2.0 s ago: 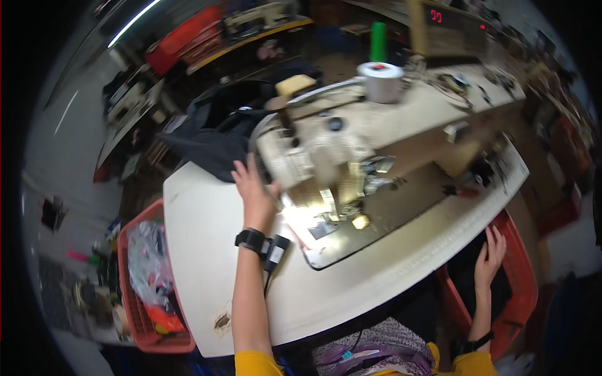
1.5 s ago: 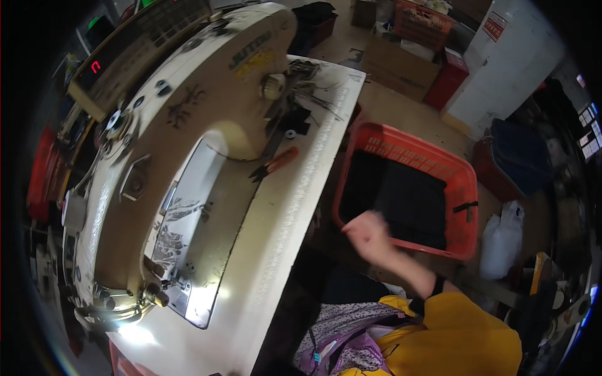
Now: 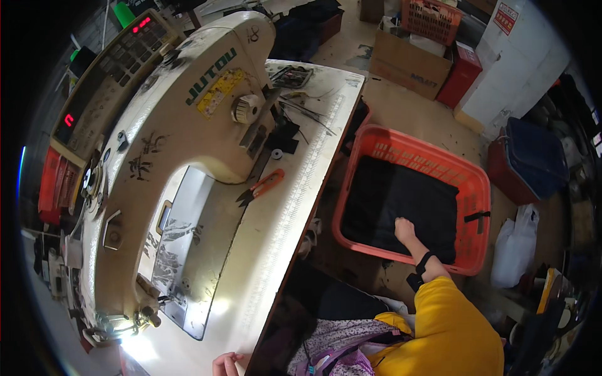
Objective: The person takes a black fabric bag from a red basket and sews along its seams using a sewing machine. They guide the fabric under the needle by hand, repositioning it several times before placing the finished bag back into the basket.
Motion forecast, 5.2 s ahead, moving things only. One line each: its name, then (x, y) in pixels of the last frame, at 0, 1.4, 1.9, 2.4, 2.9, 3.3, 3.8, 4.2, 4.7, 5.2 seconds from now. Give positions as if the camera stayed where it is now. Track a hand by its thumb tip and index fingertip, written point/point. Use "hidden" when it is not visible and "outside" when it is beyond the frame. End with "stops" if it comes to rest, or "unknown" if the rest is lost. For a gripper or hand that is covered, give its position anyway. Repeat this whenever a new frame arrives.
black fabric bag with white logo: (400, 207) (409, 227) (369, 307) (291, 304) (258, 308) outside outside (224, 360) (217, 344) (216, 336)
left hand: (228, 357)/(233, 351) (368, 300)/(333, 278) (303, 324)/(308, 301) (357, 325)/(293, 327) (267, 348)/(256, 331) outside (200, 375)/(187, 360) (203, 337)/(194, 309) (180, 309)/(177, 291) (180, 306)/(159, 297)
right hand: (399, 226)/(400, 222) (426, 268)/(442, 254) (421, 251)/(418, 227) (325, 320)/(307, 331) (295, 344)/(293, 336) outside (239, 321)/(205, 333) (241, 313)/(214, 322) (208, 287)/(194, 288) (200, 253)/(187, 250)

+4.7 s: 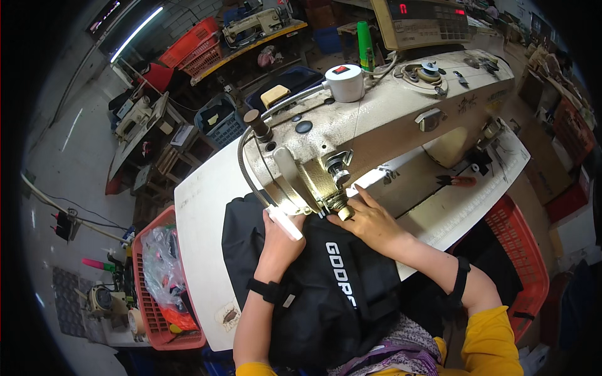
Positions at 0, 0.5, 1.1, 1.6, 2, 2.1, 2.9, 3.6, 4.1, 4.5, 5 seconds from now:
black fabric bag with white logo: (312, 277) (324, 269) (313, 272) (343, 276) (354, 266) (350, 267) (327, 282) (329, 282) (362, 259) (370, 256) (364, 263)
left hand: (292, 225)/(302, 209) (305, 222)/(288, 201) (225, 230)/(228, 215) (259, 265)/(259, 247) (336, 288)/(331, 245) (330, 287)/(322, 242) (281, 314)/(280, 288) (322, 319)/(281, 289) (328, 265)/(327, 240) (354, 272)/(327, 236) (360, 287)/(350, 252)
right hand: (348, 225)/(331, 217) (362, 194)/(349, 183) (338, 267)/(322, 245) (402, 265)/(382, 245) (395, 255)/(379, 232) (394, 258)/(381, 235) (385, 241)/(371, 232) (371, 267)/(354, 237) (349, 291)/(340, 275) (390, 199)/(385, 184) (383, 214)/(370, 189)

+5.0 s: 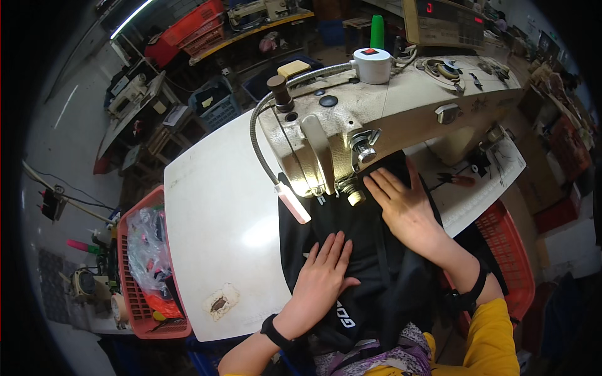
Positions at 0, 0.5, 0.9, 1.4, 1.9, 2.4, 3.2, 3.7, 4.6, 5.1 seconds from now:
black fabric bag with white logo: (362, 254) (342, 265) (337, 273) (332, 270) (348, 271) (348, 269) (339, 268) (339, 271) (339, 269) (339, 266)
left hand: (356, 278)/(348, 242) (302, 303)/(304, 299) (324, 272)/(300, 241) (289, 248)/(293, 218) (338, 262)/(339, 241) (343, 259)/(331, 224) (338, 254)/(330, 212) (338, 264)/(340, 225) (339, 257)/(336, 218) (257, 333)/(259, 342)
right hand: (384, 206)/(373, 180) (361, 230)/(367, 219) (352, 240)/(362, 233) (371, 247)/(353, 229) (371, 254)/(367, 238) (352, 246)/(342, 220) (358, 249)/(350, 221) (353, 261)/(354, 234) (356, 253)/(357, 227) (374, 282)/(391, 275)

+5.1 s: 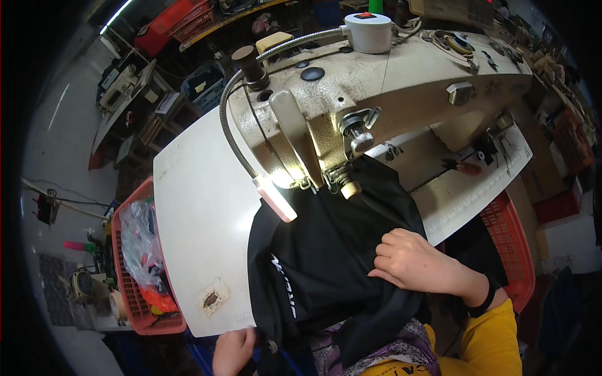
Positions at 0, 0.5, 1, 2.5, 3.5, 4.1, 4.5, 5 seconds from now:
black fabric bag with white logo: (334, 258) (337, 268) (338, 273) (345, 261) (335, 244) (334, 246) (328, 241) (329, 243)
left hand: (252, 327)/(255, 336) (299, 366)/(302, 351) (294, 368)/(296, 350) (359, 270)/(337, 227) (344, 298)/(352, 262) (321, 291)/(331, 262) (360, 341)/(369, 317) (306, 321)/(310, 313)
right hand: (371, 278)/(389, 271) (383, 283)/(384, 268) (374, 283)/(358, 254) (357, 294)/(346, 251) (376, 276)/(356, 260) (382, 259)/(360, 253) (386, 298)/(371, 285) (363, 279)/(351, 256)

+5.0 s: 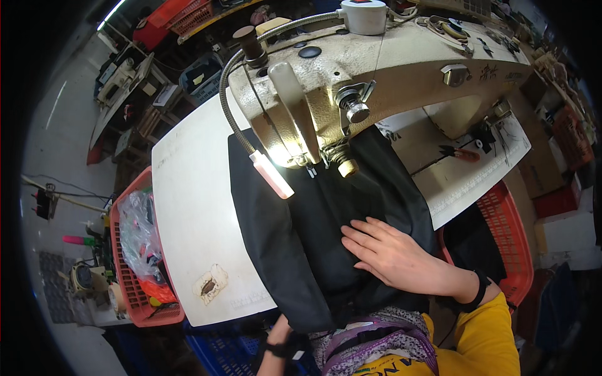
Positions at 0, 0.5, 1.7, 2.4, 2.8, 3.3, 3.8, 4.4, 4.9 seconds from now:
black fabric bag with white logo: (325, 230) (325, 242) (330, 224) (323, 218) (318, 204) (319, 206) (322, 211) (320, 215) (323, 217)
left hand: (303, 310)/(307, 302) (355, 325)/(364, 320) (354, 281)/(335, 236) (325, 235)/(302, 185) (342, 270)/(345, 238) (325, 269)/(342, 247) (346, 268)/(347, 228) (317, 284)/(349, 255) (323, 293)/(346, 272)
right hand: (359, 265)/(345, 241) (361, 270)/(346, 243) (365, 276)/(353, 249) (354, 222)/(333, 205) (385, 253)/(364, 247) (374, 252)/(366, 247) (384, 274)/(376, 262) (384, 276)/(379, 273) (383, 280)/(382, 276)

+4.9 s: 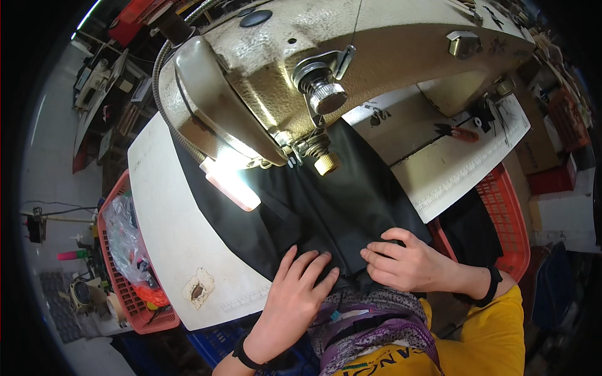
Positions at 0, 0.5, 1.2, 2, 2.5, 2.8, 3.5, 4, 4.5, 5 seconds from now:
black fabric bag with white logo: (310, 207) (307, 206) (305, 201) (303, 197) (291, 188) (293, 176) (227, 151) (195, 113) (189, 81) (188, 80)
left hand: (315, 290)/(338, 267) (335, 282)/(334, 278) (346, 245)/(339, 219) (331, 262)/(325, 217) (329, 253)/(320, 215) (322, 236)/(308, 196) (296, 208)/(284, 168) (284, 184)/(268, 152) (252, 162)/(248, 142) (281, 185)/(271, 162)
right hand: (379, 273)/(378, 269) (375, 273)/(371, 267) (372, 275)/(367, 268) (373, 273)/(352, 261) (375, 265)/(350, 253) (369, 243)/(348, 232) (342, 207)/(321, 200) (326, 178)/(308, 175) (323, 175)/(316, 164) (318, 184)/(312, 175)

